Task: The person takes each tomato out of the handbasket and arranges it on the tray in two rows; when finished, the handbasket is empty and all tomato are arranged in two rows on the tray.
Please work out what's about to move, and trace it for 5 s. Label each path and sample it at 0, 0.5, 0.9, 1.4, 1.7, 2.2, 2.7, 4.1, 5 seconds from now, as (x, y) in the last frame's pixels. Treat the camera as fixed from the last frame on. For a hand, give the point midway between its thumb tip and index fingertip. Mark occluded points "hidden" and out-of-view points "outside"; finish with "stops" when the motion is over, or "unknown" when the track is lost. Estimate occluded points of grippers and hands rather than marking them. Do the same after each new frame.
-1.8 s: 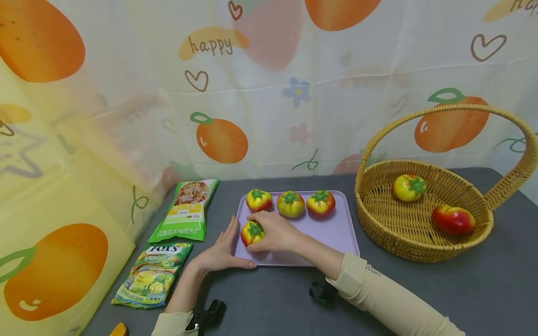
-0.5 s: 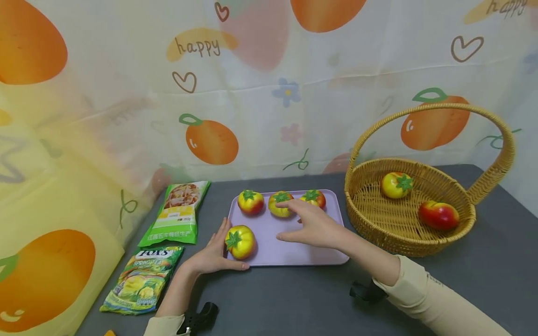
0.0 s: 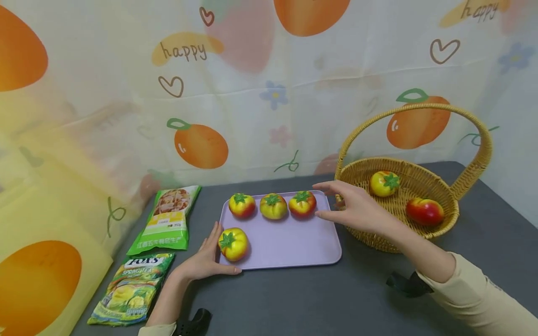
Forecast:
yellow-red tomato: (384, 184) (384, 184) (384, 184) (385, 185) (384, 184) (382, 184) (379, 178) (338, 202) (294, 222)
right hand: (310, 201) (358, 169) (371, 164) (373, 175) (370, 179) (368, 180) (364, 176) (324, 201) (281, 224)

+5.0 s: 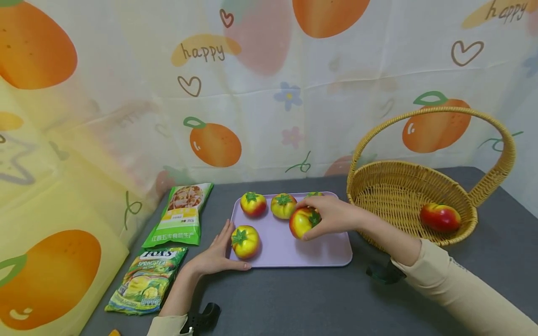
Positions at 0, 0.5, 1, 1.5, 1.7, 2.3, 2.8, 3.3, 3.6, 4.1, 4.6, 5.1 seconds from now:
yellow-red tomato: (306, 222) (289, 235) (284, 239) stops
right hand: (293, 224) (277, 235) (272, 236) (271, 236) (271, 234) (290, 223) (327, 213) (389, 194) (415, 195) (422, 203) (421, 211) (415, 213)

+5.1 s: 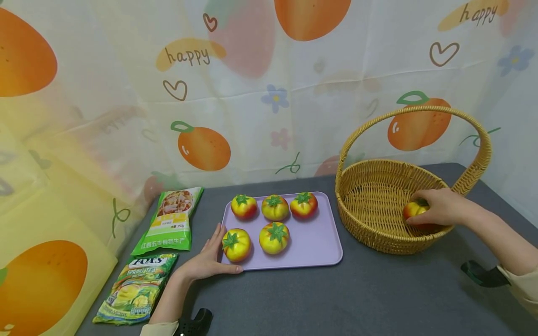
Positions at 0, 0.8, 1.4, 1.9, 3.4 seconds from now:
yellow-red tomato: (421, 214) (395, 206) (372, 203) (346, 205) (312, 234)
right hand: (402, 210) (379, 202) (357, 199) (331, 204) (300, 235)

